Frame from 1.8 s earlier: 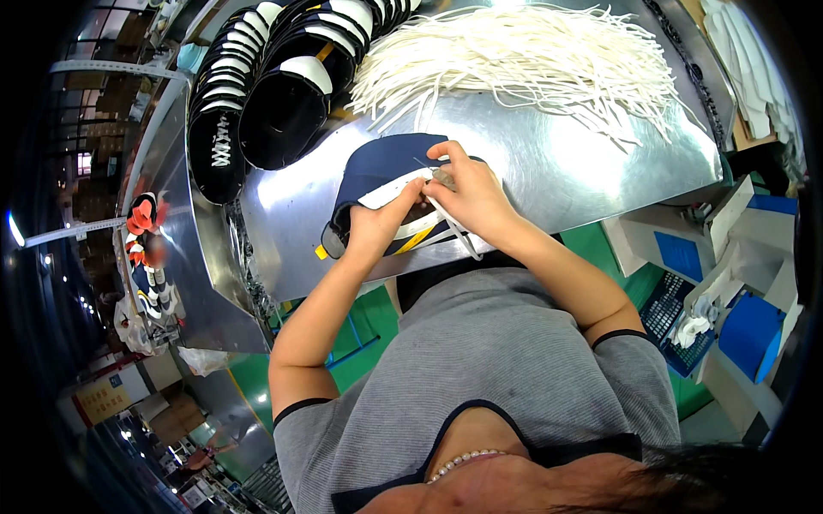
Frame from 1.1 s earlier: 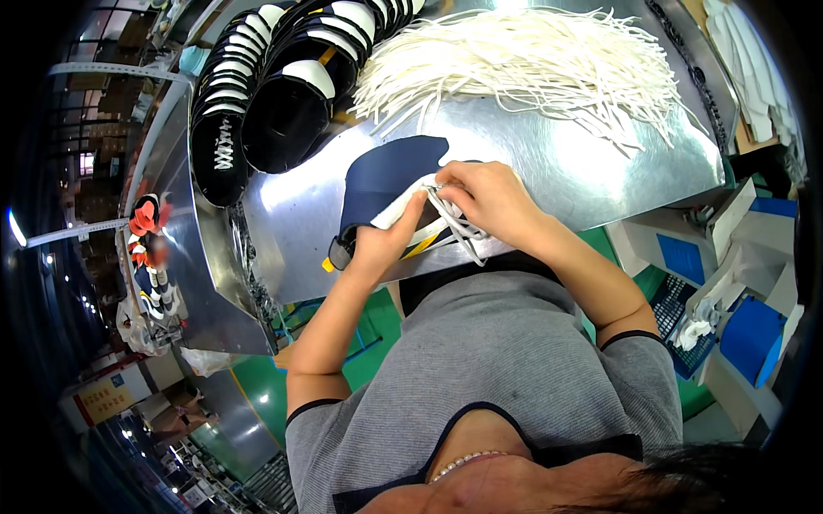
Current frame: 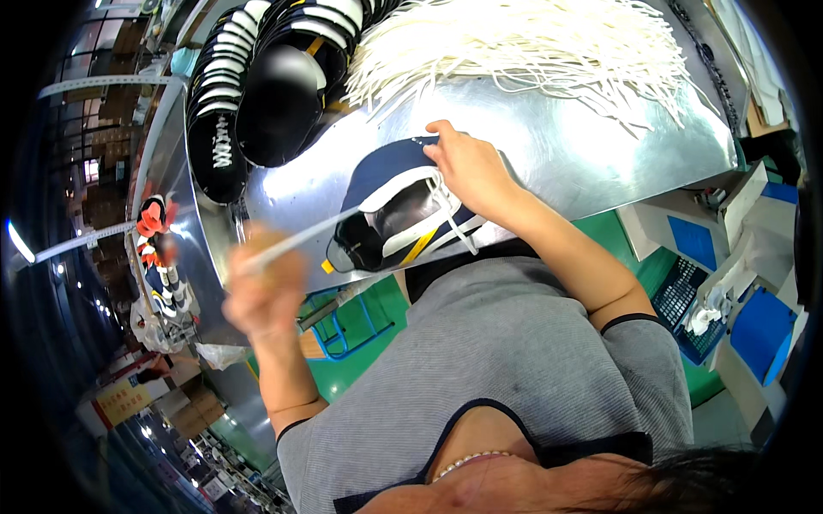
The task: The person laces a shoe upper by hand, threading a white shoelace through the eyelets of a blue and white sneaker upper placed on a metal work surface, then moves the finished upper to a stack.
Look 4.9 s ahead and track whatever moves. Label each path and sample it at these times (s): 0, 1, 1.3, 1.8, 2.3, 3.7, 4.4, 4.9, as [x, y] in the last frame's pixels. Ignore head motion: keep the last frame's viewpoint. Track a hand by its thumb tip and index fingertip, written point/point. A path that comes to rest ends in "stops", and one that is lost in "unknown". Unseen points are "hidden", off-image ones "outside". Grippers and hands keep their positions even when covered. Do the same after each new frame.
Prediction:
blue and white sneaker upper: [405, 206] [406, 195] [405, 194] [416, 194] [413, 202] [410, 187] [417, 185] [416, 169]
white shoelace: [437, 203] [433, 201] [431, 193] [440, 218] [454, 233] hidden [446, 182] [459, 172]
lacing awl: hidden [453, 219] [447, 217] [440, 210] [446, 200] hidden [491, 143] [491, 203]
left hand: [256, 292]/[257, 278] [424, 225]/[408, 216] [432, 229]/[424, 217] [442, 234]/[426, 225] [446, 243]/[433, 236] [416, 215]/[398, 181] [420, 226]/[401, 194] [447, 204]/[433, 192]
right hand: [428, 148]/[433, 132] [449, 223]/[454, 212] [445, 224]/[451, 213] [442, 216]/[437, 204] [431, 203]/[423, 191] [421, 206]/[422, 182] [479, 151]/[486, 147] [465, 219]/[475, 220]

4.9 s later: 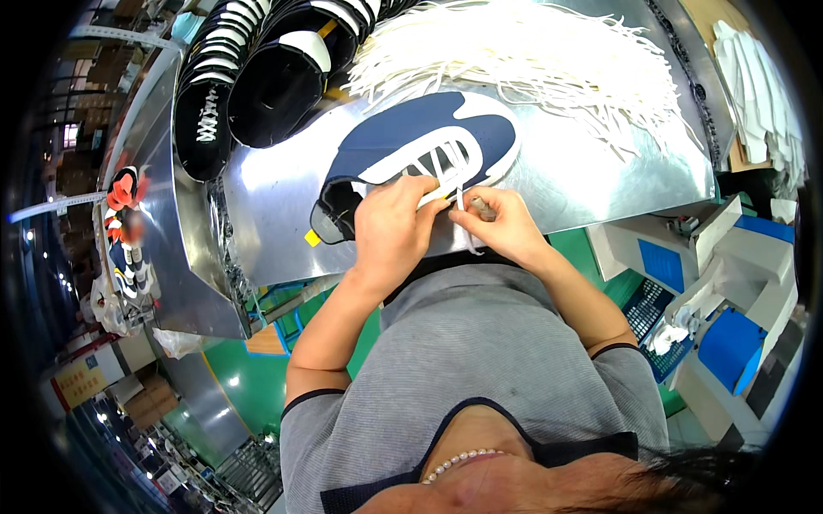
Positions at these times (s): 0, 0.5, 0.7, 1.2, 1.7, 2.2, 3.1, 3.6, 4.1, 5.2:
blue and white sneaker upper: [414, 164] [411, 169] [408, 170] [412, 169] [417, 170] [412, 183] [431, 192] [417, 197] stops
white shoelace: [455, 173] [446, 167] [445, 166] [456, 168] [453, 173] [446, 199] [457, 198] [445, 203] [454, 206] [457, 206]
lacing awl: [481, 207] [480, 161] [477, 159] [480, 196] [473, 206] [518, 169] [705, 43] [451, 160] [458, 171] [476, 178]
left hand: [441, 202]/[431, 188] [433, 201]/[424, 179] [439, 204]/[425, 185] [444, 198]/[423, 189] [445, 207]/[432, 200] [436, 219]/[428, 216] [441, 227]/[440, 215] [429, 186]/[404, 160] [432, 193]/[411, 169] [430, 192]/[414, 169]
right hand: [455, 220]/[463, 222] [451, 167]/[452, 158] [447, 157]/[449, 148] [467, 194]/[473, 187] [463, 205]/[469, 199] [497, 192]/[492, 167] [653, 25]/[651, 10] [431, 172]/[429, 161] [445, 181]/[443, 159] [465, 193]/[458, 177]

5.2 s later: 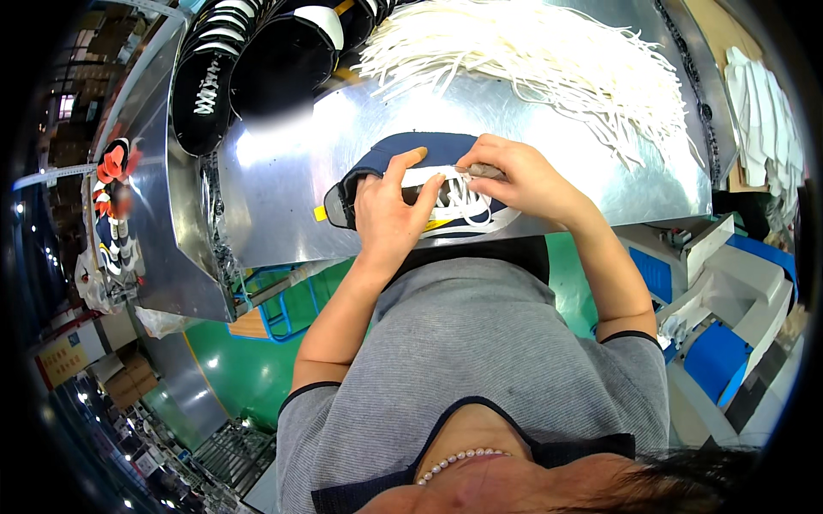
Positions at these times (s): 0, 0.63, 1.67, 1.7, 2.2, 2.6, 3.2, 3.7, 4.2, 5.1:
white shoelace: [463, 198] [467, 195] [464, 204] [464, 204] [467, 205] [463, 207] [462, 207] [432, 212] [448, 188] [434, 169]
lacing awl: [484, 171] [485, 152] [493, 183] [492, 183] [494, 183] [487, 181] hidden hidden [479, 158] [446, 184]
left hand: [435, 182]/[420, 157] [438, 181]/[421, 156] [444, 191]/[426, 163] [443, 191]/[426, 163] [444, 193]/[427, 166] [448, 191]/[431, 166] [442, 193]/[429, 167] [419, 184]/[423, 162] [430, 181]/[402, 137] [431, 186]/[423, 150]
right hand: [471, 185]/[465, 169] [468, 169]/[473, 160] [474, 185]/[479, 178] [473, 185]/[479, 178] [473, 187]/[480, 174] [469, 186]/[477, 174] [469, 186]/[475, 169] [435, 185]/[430, 144] [474, 163]/[469, 150] [448, 185]/[438, 173]

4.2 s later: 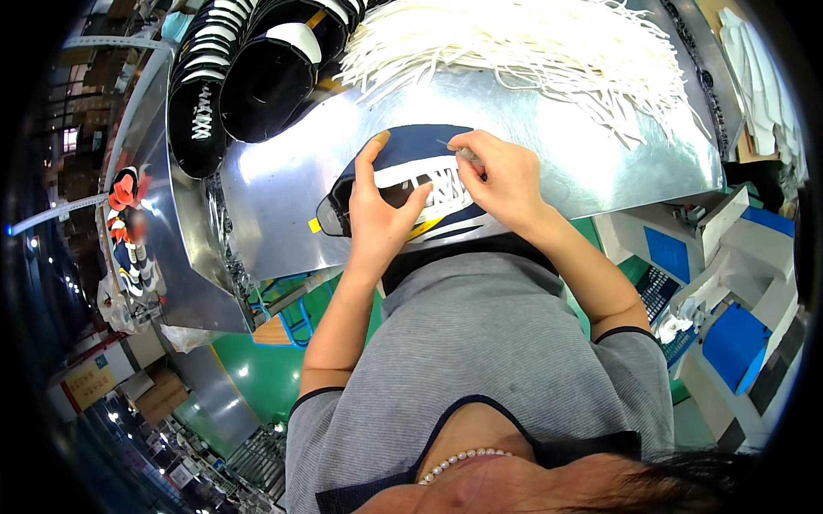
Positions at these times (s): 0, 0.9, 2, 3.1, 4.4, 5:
blue and white sneaker upper: [411, 182] [418, 176] [420, 159] [415, 154] [417, 180] [427, 189]
white shoelace: [437, 189] [422, 170] [440, 159] [434, 151] [431, 177] [454, 183]
lacing awl: [465, 154] [435, 184] [465, 198] [470, 194] [456, 147] [489, 138]
left hand: [420, 183]/[386, 143] [420, 189]/[409, 152] [415, 205]/[409, 190] [428, 189]/[414, 174] [417, 187]/[412, 190] [378, 252]/[355, 234]
right hand: [461, 160]/[454, 147] [438, 185]/[425, 175] [443, 203]/[454, 194] [452, 193]/[460, 192] [434, 154]/[438, 148] [469, 150]/[469, 149]

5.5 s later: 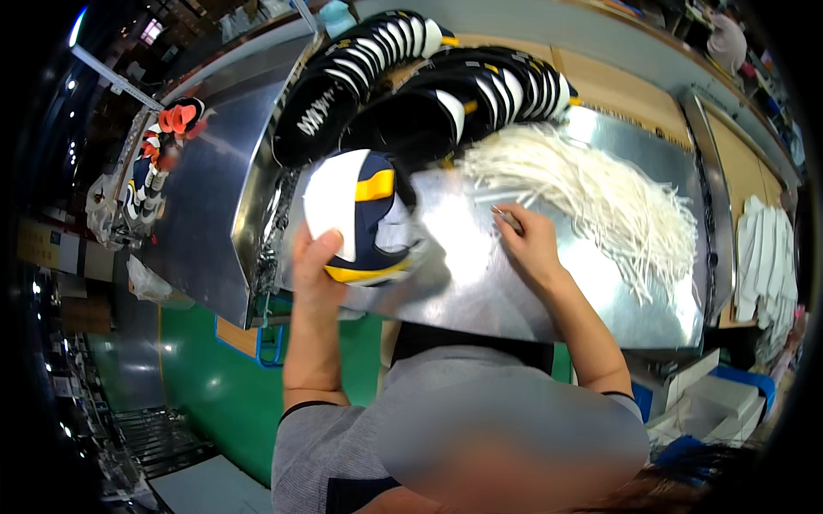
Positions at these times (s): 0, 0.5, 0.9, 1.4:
blue and white sneaker upper: [363, 218] [323, 112] stops
white shoelace: [395, 184] [321, 124] stops
lacing awl: [511, 221] [513, 213] [469, 258] hidden
blue and white sneaker upper: [405, 126] [405, 126] [405, 126] [408, 146]
white shoelace: hidden [504, 235] [499, 221] [642, 373]
left hand: [331, 226]/[341, 194] [358, 90]/[354, 79] [352, 130]/[334, 114] [331, 162]/[328, 155]
right hand: [495, 223]/[493, 213] [509, 216]/[509, 206] [446, 273]/[436, 260] [662, 356]/[655, 359]

